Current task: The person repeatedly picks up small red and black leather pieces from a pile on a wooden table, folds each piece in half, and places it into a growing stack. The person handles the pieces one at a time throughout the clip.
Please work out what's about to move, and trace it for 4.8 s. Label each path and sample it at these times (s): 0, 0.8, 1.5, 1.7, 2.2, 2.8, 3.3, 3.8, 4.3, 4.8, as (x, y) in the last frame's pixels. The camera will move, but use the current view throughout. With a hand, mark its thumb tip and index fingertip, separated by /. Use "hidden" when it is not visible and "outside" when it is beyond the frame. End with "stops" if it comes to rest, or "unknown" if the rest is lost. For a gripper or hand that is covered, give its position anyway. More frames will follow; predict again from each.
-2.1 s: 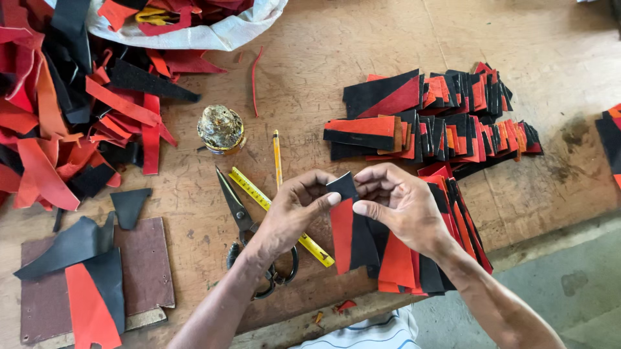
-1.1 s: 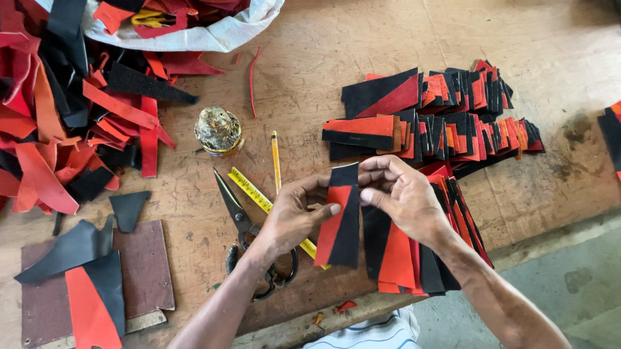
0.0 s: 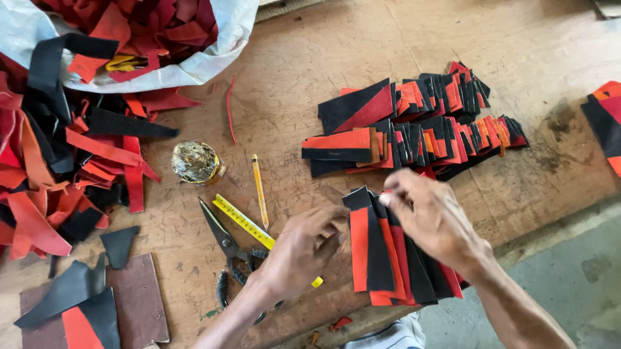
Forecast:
red and black leather panel: (337, 146) (371, 146) (322, 227) (318, 221) (319, 227) (322, 232) (324, 233) (324, 237) stops
small brown leather piece: (375, 147) (363, 112) (349, 210) (356, 216) (365, 211) (359, 215) (359, 217) (360, 220) stops
left hand: (339, 241)/(347, 215) (373, 132)/(361, 123) (342, 221)/(347, 198) (327, 221)/(336, 201) (322, 216)/(327, 204) (324, 220)/(330, 207) (323, 223)/(328, 209) (325, 224)/(330, 213) (320, 230)/(329, 218) (324, 228)/(330, 218)
right hand: (388, 197)/(392, 188) (401, 155)/(394, 135) (354, 215)/(335, 185) (363, 218)/(353, 211) (348, 202)/(348, 197) (333, 204)/(338, 201) (333, 206)/(338, 203) (333, 211)/(336, 206) stops

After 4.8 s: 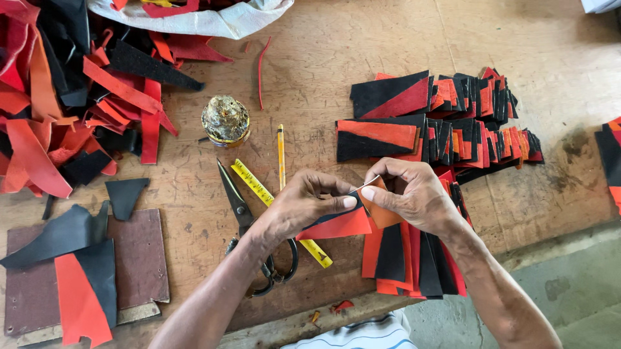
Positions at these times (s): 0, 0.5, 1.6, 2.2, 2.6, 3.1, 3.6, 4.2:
red and black leather panel: (335, 221) (334, 221) (344, 201) (375, 191) (372, 195) (370, 199) stops
small brown leather piece: (381, 207) (381, 207) (353, 157) (336, 186) (339, 193) stops
left hand: (353, 205)/(358, 196) (353, 206)/(359, 199) (338, 167)/(332, 164) (339, 175)/(347, 164) (339, 176)/(348, 173) (347, 183)/(354, 178) (347, 185)/(352, 181) (350, 188)/(352, 178)
right hand: (365, 193)/(369, 188) (364, 197)/(368, 191) (361, 195)/(365, 157) (366, 179)/(360, 170) (362, 178)/(363, 178) (361, 184)/(369, 184) (358, 187)/(367, 185) (359, 184)/(362, 183)

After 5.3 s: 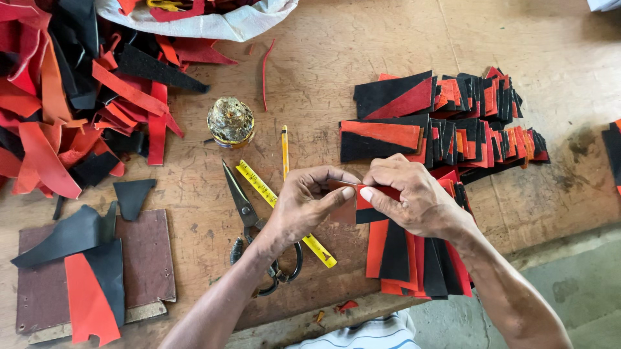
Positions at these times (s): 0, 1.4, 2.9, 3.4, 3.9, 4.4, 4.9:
red and black leather panel: (373, 207) (378, 205) (373, 197) (372, 203) (374, 204) (371, 206) (380, 188)
small brown leather piece: (343, 206) (348, 191) (345, 184) (346, 186) (342, 185) (349, 201) (349, 172)
left hand: (352, 191)/(357, 184) (354, 196)/(358, 181) (351, 194)/(357, 169) (352, 190)/(357, 182) (352, 190)/(356, 187) (353, 193)/(350, 193) (350, 187)/(357, 168)

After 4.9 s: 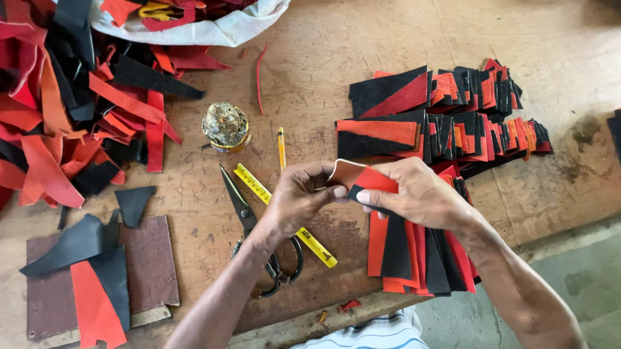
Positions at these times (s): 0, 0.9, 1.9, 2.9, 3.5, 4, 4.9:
red and black leather panel: (376, 189) (364, 202) (387, 242) (383, 251) stops
small brown leather piece: (344, 174) (338, 180) (386, 196) (389, 201) (389, 201) hidden hidden
red and black leather panel: (376, 138) (376, 138) (376, 138) (376, 138) (415, 142) (346, 234) (329, 225)
notched brown leather piece: hidden hidden hidden (426, 138) (418, 115) (382, 210) (380, 190)
left hand: (345, 189)/(351, 170) (348, 180)/(352, 183) (369, 196)/(345, 204) (414, 156)/(413, 136) (402, 106)/(402, 104) (374, 202)/(383, 192) (346, 207)/(352, 196)
right hand: (356, 197)/(358, 196) (349, 208)/(354, 194) (397, 231)/(415, 206) (448, 155)/(449, 134) (437, 157)/(445, 135) (391, 214)/(378, 194) (378, 192)/(377, 175)

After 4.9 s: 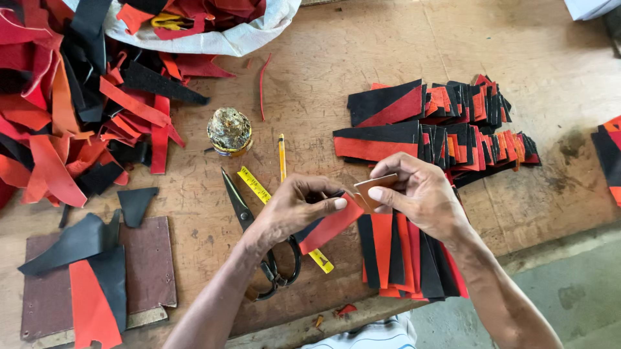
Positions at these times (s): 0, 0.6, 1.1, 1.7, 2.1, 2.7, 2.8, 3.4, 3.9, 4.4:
red and black leather panel: (326, 224) (323, 227) (324, 228) (324, 229) (324, 230) (323, 229) (323, 228) (325, 226) (365, 200) (364, 191)
notched brown leather piece: (376, 191) (370, 191) (370, 193) (368, 194) (368, 194) (366, 194) (366, 194) (364, 190) (318, 173) (327, 185)
left hand: (342, 206)/(348, 196) (342, 211)/(347, 199) (342, 212)/(347, 202) (343, 212)/(346, 204) (344, 213)/(346, 207) (341, 210)/(346, 205) (341, 210)/(345, 204) (342, 206)/(344, 201) (332, 183)/(331, 164) (332, 190)/(339, 172)
right hand: (373, 192)/(372, 176) (358, 196)/(356, 188) (357, 199)/(355, 190) (353, 200)/(354, 193) (353, 200)/(353, 196) (352, 201)/(351, 194) (351, 201)/(350, 195) (347, 195)/(350, 188) (355, 194)/(350, 180) (357, 187)/(354, 179)

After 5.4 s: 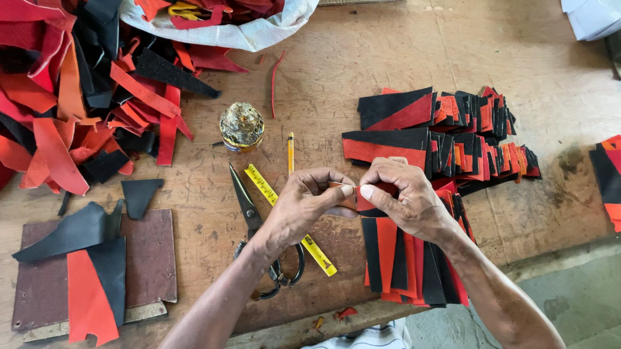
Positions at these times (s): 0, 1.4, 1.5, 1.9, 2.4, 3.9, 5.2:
red and black leather panel: (374, 202) (380, 199) (379, 199) (387, 203) (384, 203) (387, 202) (374, 242)
notched brown leather piece: (343, 196) (345, 189) (346, 189) (348, 188) (348, 188) (352, 187) (371, 180)
left hand: (349, 187)/(355, 189) (353, 194)/(359, 181) (352, 192)/(359, 180) (352, 196)/(358, 176) (354, 199)/(358, 182) (356, 198)/(361, 177) (354, 204)/(357, 203)
right hand: (361, 191)/(364, 192) (366, 191)/(368, 185) (365, 190)/(368, 186) (374, 190)/(373, 178) (371, 204)/(366, 205) (370, 211)/(380, 203) (386, 188)/(383, 198)

